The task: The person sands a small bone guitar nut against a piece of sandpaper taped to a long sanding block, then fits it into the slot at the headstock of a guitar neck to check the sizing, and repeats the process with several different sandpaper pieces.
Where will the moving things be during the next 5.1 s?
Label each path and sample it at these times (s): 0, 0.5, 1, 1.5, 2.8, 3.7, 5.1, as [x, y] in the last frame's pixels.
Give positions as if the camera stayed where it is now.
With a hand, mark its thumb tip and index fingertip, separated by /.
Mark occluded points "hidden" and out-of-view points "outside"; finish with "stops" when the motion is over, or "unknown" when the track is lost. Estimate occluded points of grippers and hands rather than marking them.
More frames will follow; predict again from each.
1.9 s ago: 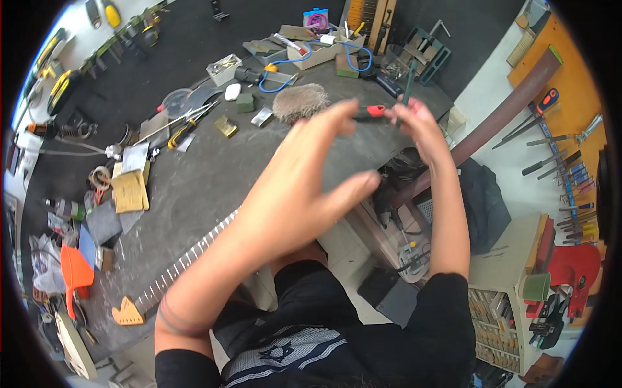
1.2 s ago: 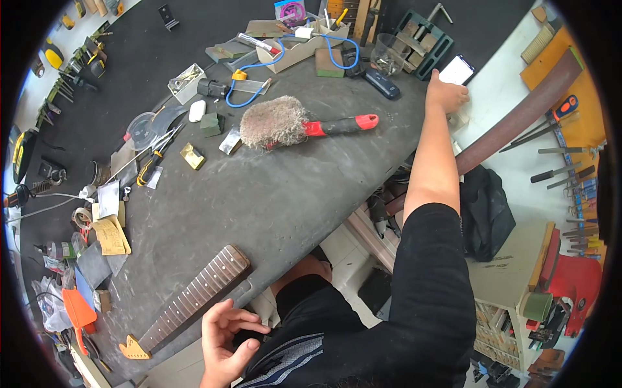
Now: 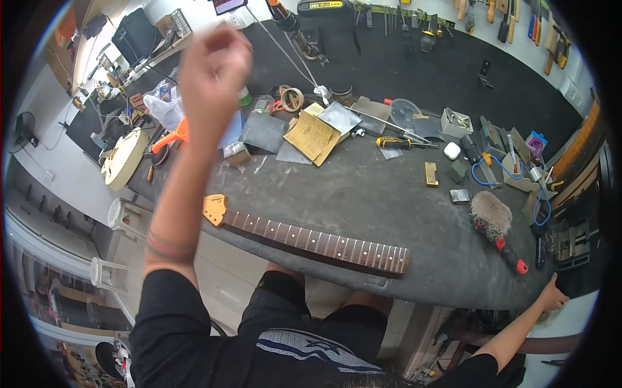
smartphone: [570, 285] [542, 315] [519, 327] hidden hidden hidden hidden
small plastic drawer of nut blanks: hidden hidden hidden hidden hidden [93, 71] [108, 64]
left hand: [239, 50]/[234, 32] outside [173, 10]/outside [237, 232]/[233, 195] [111, 220]/[107, 205] [80, 164]/[78, 160] [106, 65]/[112, 64]
right hand: [557, 273]/[568, 300] [529, 309]/[541, 317] [512, 329]/[524, 333] [392, 276]/[417, 243] [122, 210]/[118, 203] [97, 83]/[99, 85] [113, 57]/[119, 54]

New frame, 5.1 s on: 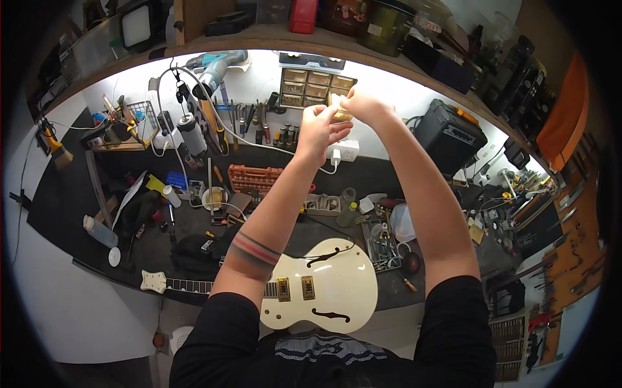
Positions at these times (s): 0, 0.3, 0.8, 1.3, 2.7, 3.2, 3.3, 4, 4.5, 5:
small plastic drawer of nut blanks: [339, 107] [341, 107] [344, 107] [350, 107] [348, 218] [342, 222] [344, 223] [337, 229] [339, 230] [366, 236]
left hand: [333, 104]/[329, 108] [333, 107]/[329, 110] [340, 107]/[334, 107] [339, 96]/[334, 99] [353, 242]/[342, 217] [348, 248]/[336, 221] [348, 250]/[336, 223] [343, 252]/[328, 227] [345, 254]/[335, 227] [352, 251]/[347, 238]
right hand: [343, 98]/[351, 99] [345, 100]/[343, 99] [359, 103]/[349, 100] [360, 103]/[351, 99] [352, 228]/[358, 218] [349, 228]/[355, 227] [351, 230]/[356, 230] [343, 244]/[341, 240] [338, 247]/[338, 245] [347, 249]/[350, 245]

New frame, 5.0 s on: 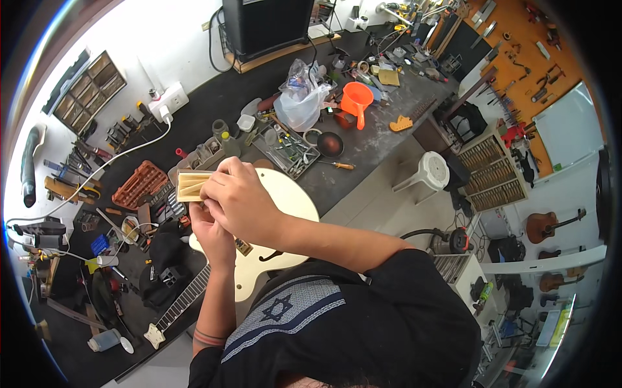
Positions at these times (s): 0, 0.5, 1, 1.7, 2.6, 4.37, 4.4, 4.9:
small plastic drawer of nut blanks: [195, 186] [226, 148] [103, 99] [108, 91] [108, 85] [102, 85] [99, 88] hidden
bone guitar nut blank: hidden [235, 118] [296, 123] [328, 156] [283, 177] [302, 178] [303, 177] [398, 165]
left hand: [220, 197]/[211, 186] [238, 160]/[233, 149] [92, 109]/[96, 99] [96, 99]/[106, 91] [92, 89]/[107, 84] [90, 81]/[94, 93] [87, 83]/[91, 96] [492, 211]/[512, 202]
right hand: [208, 203]/[207, 197] [251, 122]/[241, 116] [308, 124]/[294, 124] [334, 156]/[329, 161] [292, 178]/[284, 175] [314, 183]/[308, 180] [316, 181]/[310, 180] [405, 168]/[403, 171]

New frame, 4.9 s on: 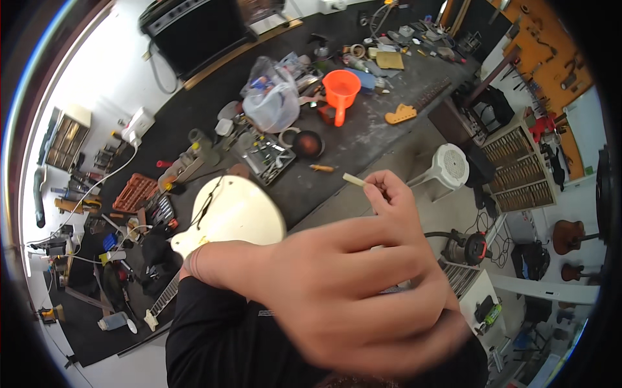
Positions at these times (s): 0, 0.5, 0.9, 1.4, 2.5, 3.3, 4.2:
bone guitar nut blank: [355, 180] [434, 164] [402, 130] [375, 136] [418, 113] stops
left hand: [418, 308]/[457, 313] [432, 167]/[431, 162] [402, 134]/[400, 134] [376, 136]/[374, 135] [421, 121]/[418, 113] stops
right hand: [363, 186]/[362, 188] [437, 168]/[437, 165] [437, 159]/[437, 160] [439, 166]/[433, 165] [425, 109]/[420, 105] [421, 114]/[411, 106] [423, 115]/[412, 106]

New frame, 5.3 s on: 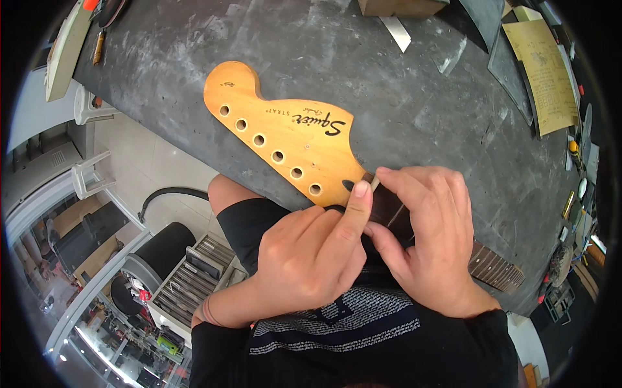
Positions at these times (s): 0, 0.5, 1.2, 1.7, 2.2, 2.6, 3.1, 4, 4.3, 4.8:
Squier guitar neck: [398, 210] [387, 199] [402, 206] [403, 207] [399, 209] [399, 210] [399, 211] [401, 205] [401, 208] [411, 198]
bone guitar nut blank: [372, 186] [361, 179] [370, 194] [377, 184] [363, 201] [367, 195] [366, 197] [375, 184] [378, 180] [244, 222]
left hand: [341, 226]/[356, 184] [341, 212]/[357, 182] [360, 218]/[348, 213] [348, 223]/[365, 189] [331, 241]/[352, 205] [334, 238]/[358, 198] [333, 241]/[356, 203] [338, 236]/[359, 196] [346, 231]/[367, 189] [234, 230]/[260, 224]
right hand: [374, 225]/[383, 169] [372, 220]/[381, 170] [379, 220]/[379, 178] [378, 222]/[380, 175] [375, 224]/[391, 178] [375, 225]/[390, 179] [374, 227]/[389, 180] [376, 224]/[390, 178] [376, 224]/[390, 179] [387, 219]/[403, 177]

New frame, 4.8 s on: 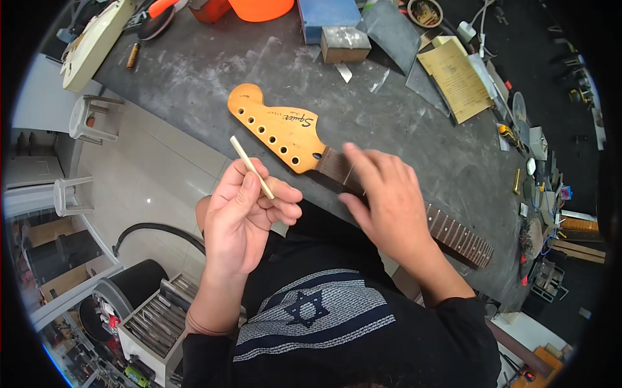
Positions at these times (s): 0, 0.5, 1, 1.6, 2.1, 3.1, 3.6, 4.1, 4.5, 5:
Squier guitar neck: [364, 182] [411, 152] stops
bone guitar nut blank: [252, 168] [285, 170] [368, 154] [351, 148] [343, 147] [341, 142] [324, 134] [315, 127] [306, 131] [302, 137]
gray sandpaper sheet with yellow backing: hidden hidden [478, 80] [519, 101] [482, 240] [432, 37] stops
dark sandpaper sheet with yellow backing: [456, 81] [456, 81] [456, 81] [456, 81] [456, 81] [443, 71] [497, 97] [470, 85] [451, 73] [451, 73]
small yellow-backed sandpaper piece: hidden hidden hidden hidden [529, 139] [529, 139] [529, 139] [529, 139] [518, 128] [543, 136]
left hand: [243, 173]/[262, 171] [285, 184]/[294, 180] [351, 160]/[354, 153] [335, 151]/[337, 148] [327, 148]/[330, 145] [327, 149]/[325, 146] [314, 140]/[312, 140] [310, 131]/[312, 134] [301, 132]/[303, 135] [296, 138]/[300, 138]
right hand: [348, 194]/[352, 150] [439, 97]/[452, 87] [492, 74]/[481, 67] [531, 108]/[525, 105] [457, 272]/[465, 267] [451, 97]/[451, 85] [524, 125]/[514, 113] [498, 141]/[503, 115] [526, 138]/[526, 122] [547, 132]/[548, 135]

